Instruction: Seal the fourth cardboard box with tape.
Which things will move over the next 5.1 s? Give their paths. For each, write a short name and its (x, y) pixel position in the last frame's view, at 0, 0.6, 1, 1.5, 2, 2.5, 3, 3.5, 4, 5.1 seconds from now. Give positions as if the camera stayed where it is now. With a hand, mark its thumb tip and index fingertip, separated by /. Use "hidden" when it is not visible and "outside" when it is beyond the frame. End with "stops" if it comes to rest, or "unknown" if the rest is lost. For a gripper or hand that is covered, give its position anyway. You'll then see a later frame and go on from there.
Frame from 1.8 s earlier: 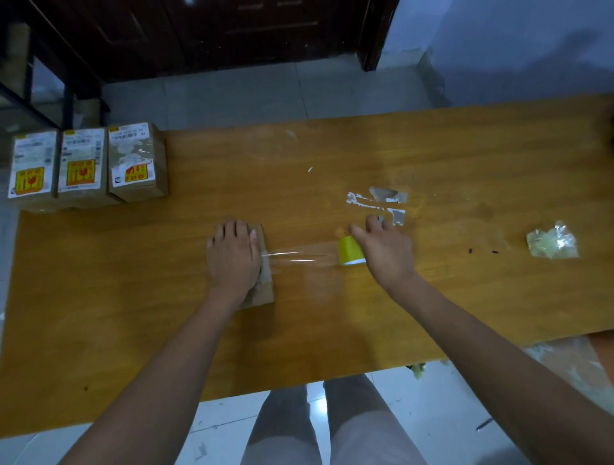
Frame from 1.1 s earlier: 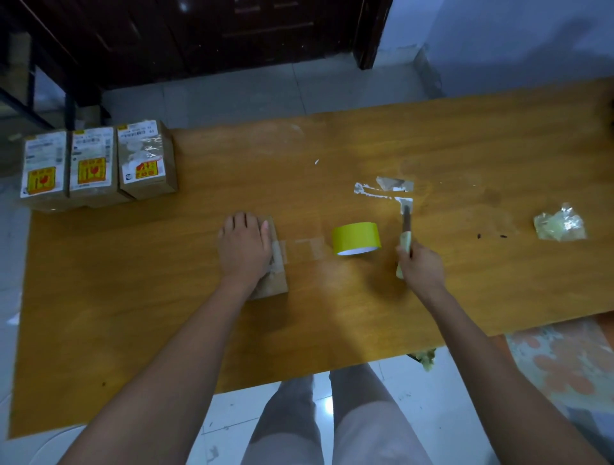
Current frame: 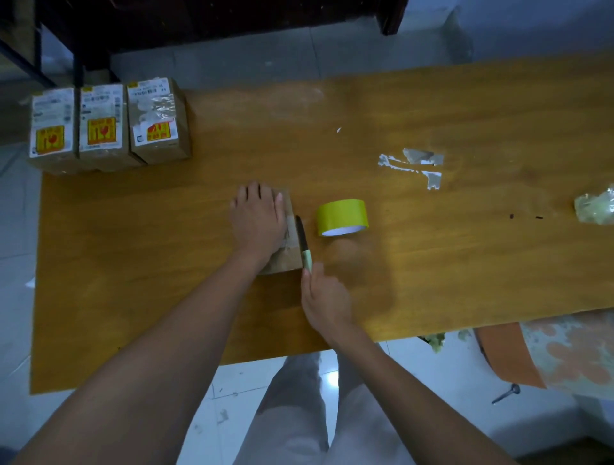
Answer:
small taped cardboard box: (277, 234) (277, 234) (277, 234) (277, 234) (277, 234) (259, 238) (251, 238) (249, 237) (248, 238) (253, 238)
knife with pale green handle: (306, 255) (302, 257) (301, 253) (300, 253) (298, 263) (413, 209) stops
left hand: (274, 196)/(263, 202) (261, 202)/(249, 206) (262, 202)/(249, 205) (262, 201)/(250, 205) (258, 201)/(250, 208) (244, 199)/(244, 206) (230, 199)/(236, 201) (229, 201)/(235, 203) (225, 203)/(231, 203) (229, 199)/(235, 203)
right hand: (304, 269)/(310, 274) (300, 270)/(309, 273) (300, 267)/(308, 273) (297, 266)/(306, 273) (297, 275)/(304, 283) (414, 220)/(422, 217) (278, 227)/(312, 206) (233, 229)/(265, 220) (254, 219)/(251, 242) (265, 219)/(261, 243)

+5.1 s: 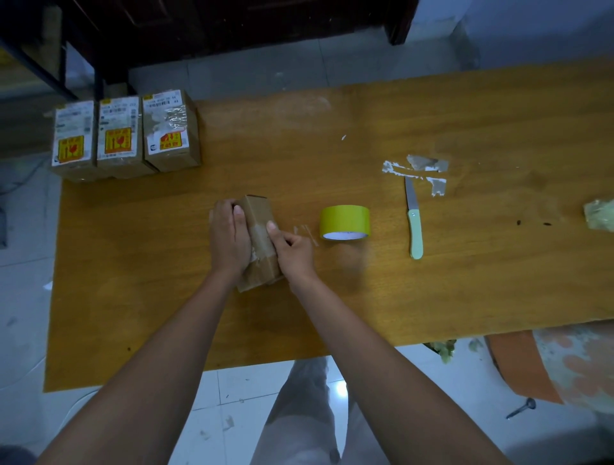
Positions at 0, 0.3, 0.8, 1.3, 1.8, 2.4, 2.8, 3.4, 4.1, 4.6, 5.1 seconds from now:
small taped cardboard box: (258, 243) (268, 244) (307, 179) (369, 153) (421, 130) (396, 132) (371, 112) (345, 124) (339, 156) stops
yellow roll of packing tape: (344, 222) (344, 222) (344, 222) (344, 222) (344, 222) (344, 222) (344, 222) (344, 222) (340, 224) (341, 238) (335, 234)
left hand: (235, 205)/(241, 209) (255, 202)/(254, 205) (283, 153)/(291, 164) (367, 124)/(349, 141) (408, 96)/(392, 120) (364, 116)/(386, 127) (349, 94)/(346, 109) (326, 133)/(320, 133) (291, 192)/(293, 186) (308, 243)/(324, 236) (315, 228)/(320, 223)
right hand: (270, 224)/(265, 248) (262, 233)/(274, 240) (306, 162)/(304, 177) (382, 129)/(369, 149) (442, 100)/(418, 124) (436, 86)/(398, 118) (404, 89)/(370, 109) (371, 103)/(357, 119) (330, 214)/(345, 214) (328, 226)/(342, 229) (320, 222)/(340, 225)

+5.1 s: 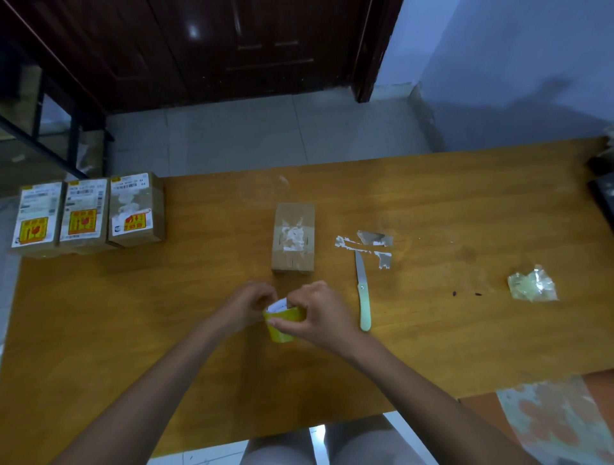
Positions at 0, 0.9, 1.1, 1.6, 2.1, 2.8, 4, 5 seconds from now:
small taped cardboard box: (294, 238) (294, 238) (294, 238) (294, 238) (294, 238) (301, 210) (232, 167) (263, 118)
yellow roll of packing tape: (284, 320) (349, 242) (346, 237) (339, 240) (333, 239) (352, 211) hidden (392, 93)
left hand: (270, 306)/(274, 303) (269, 246)/(270, 236) (269, 236)/(266, 227) (265, 241)/(264, 228) (251, 234)/(251, 221) (328, 238)/(273, 210) (202, 251)/(279, 172) (275, 159)/(289, 144)
right hand: (267, 317)/(286, 317) (352, 223)/(375, 241) (339, 229)/(366, 237) (331, 231)/(350, 233) (324, 227)/(342, 229) (372, 217)/(380, 195) (330, 168)/(329, 130) (402, 118)/(424, 85)

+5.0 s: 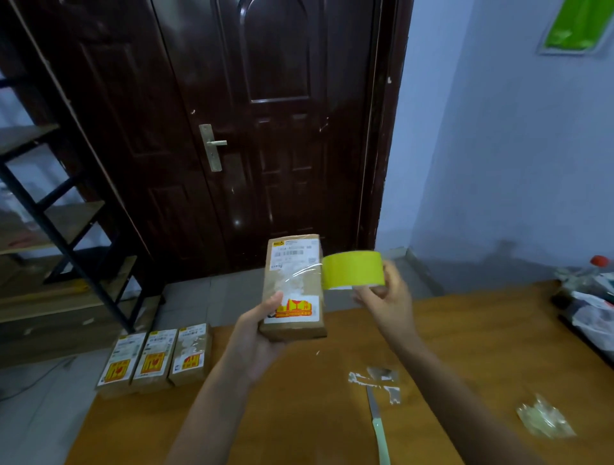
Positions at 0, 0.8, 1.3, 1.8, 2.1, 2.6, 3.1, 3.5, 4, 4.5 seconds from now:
small taped cardboard box: (294, 287) (281, 293) (280, 300) (282, 280) (295, 272) (304, 290) (310, 303) (304, 291) (297, 285) (299, 278)
yellow roll of packing tape: (353, 270) (366, 265) (371, 290) (348, 295) (339, 295) (337, 300) (331, 298) (373, 273) (382, 289) (352, 293)
left hand: (299, 301)/(304, 296) (261, 278)/(276, 291) (260, 284)/(280, 298) (254, 274)/(286, 275) (269, 266)/(303, 271) (291, 288)/(297, 292) (334, 332)/(316, 314) (307, 311)/(309, 303) (296, 314)/(301, 298) (287, 304)/(307, 289)
right hand: (354, 282)/(359, 270) (396, 262)/(389, 248) (388, 287)/(386, 267) (381, 306)/(366, 275) (370, 311)/(354, 277) (364, 299)/(357, 283) (353, 303)/(347, 280) (401, 282)/(395, 265) (407, 295)/(401, 271) (380, 303)/(374, 273)

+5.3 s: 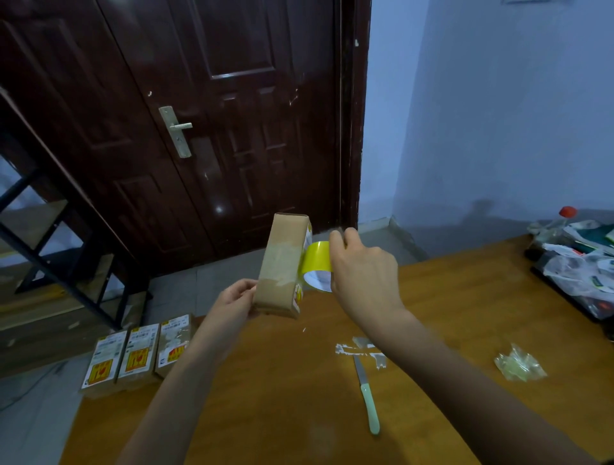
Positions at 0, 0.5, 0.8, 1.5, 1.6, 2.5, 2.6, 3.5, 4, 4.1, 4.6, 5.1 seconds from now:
small taped cardboard box: (283, 265) (291, 287) (261, 264) (262, 253) (268, 251) (300, 281) (294, 279) (261, 280) (269, 379) (273, 396) (270, 415) (271, 418)
yellow roll of packing tape: (319, 266) (297, 258) (359, 257) (343, 269) (334, 271) (315, 281) (332, 276) (339, 280) (326, 369) (328, 380) (323, 392) (326, 391)
left hand: (260, 285)/(271, 287) (300, 290)/(285, 295) (261, 281)/(262, 281) (248, 272)/(266, 267) (251, 271)/(272, 266) (306, 288)/(300, 292) (320, 309)/(295, 300) (258, 297)/(268, 295) (264, 394)/(274, 394) (267, 407)/(272, 409) (266, 421)/(253, 451) (270, 376)/(265, 389)
right hand: (349, 275)/(348, 254) (318, 269)/(324, 239) (377, 267)/(374, 239) (362, 267)/(358, 238) (354, 268)/(350, 237) (340, 275)/(332, 266) (325, 276)/(317, 270) (371, 291)/(359, 262) (362, 383)/(340, 354) (359, 395)/(338, 367) (353, 413)/(332, 387) (352, 403)/(329, 378)

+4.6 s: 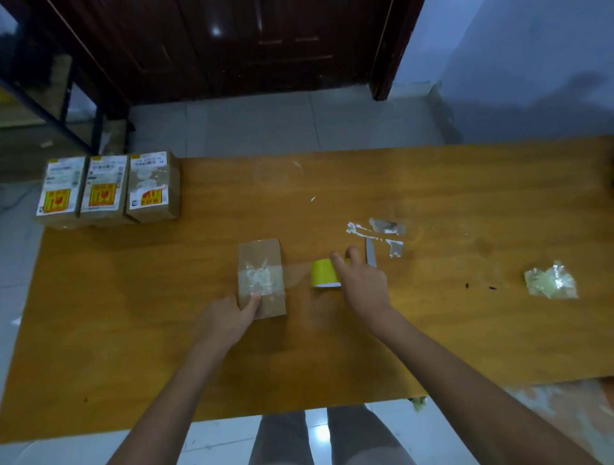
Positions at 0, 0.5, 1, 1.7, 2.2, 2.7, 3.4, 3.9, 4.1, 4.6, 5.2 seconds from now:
yellow roll of packing tape: (328, 272) (331, 271) (348, 270) (335, 271) (335, 271) (335, 271) (335, 271) (335, 271) (311, 270) (377, 270) (377, 269)
knife with pale green handle: (371, 261) (371, 261) (371, 261) (383, 271) (295, 294) (284, 302) (271, 310) (344, 288) (333, 269) (403, 258) (412, 263)
left hand: (258, 289)/(242, 310) (267, 244)/(259, 255) (266, 244)/(259, 254) (267, 241)/(257, 244) (270, 246)/(260, 250) (270, 249)/(260, 251) (256, 252)/(247, 254) stops
right hand: (355, 296)/(338, 267) (356, 286)/(336, 257) (379, 283)/(337, 250) (380, 299)/(389, 296) (306, 311)/(309, 317) (291, 317)/(297, 320) (280, 323)/(286, 330) (305, 284)/(343, 290) (294, 268)/(335, 275) (356, 272)/(402, 271) (374, 266)/(402, 271)

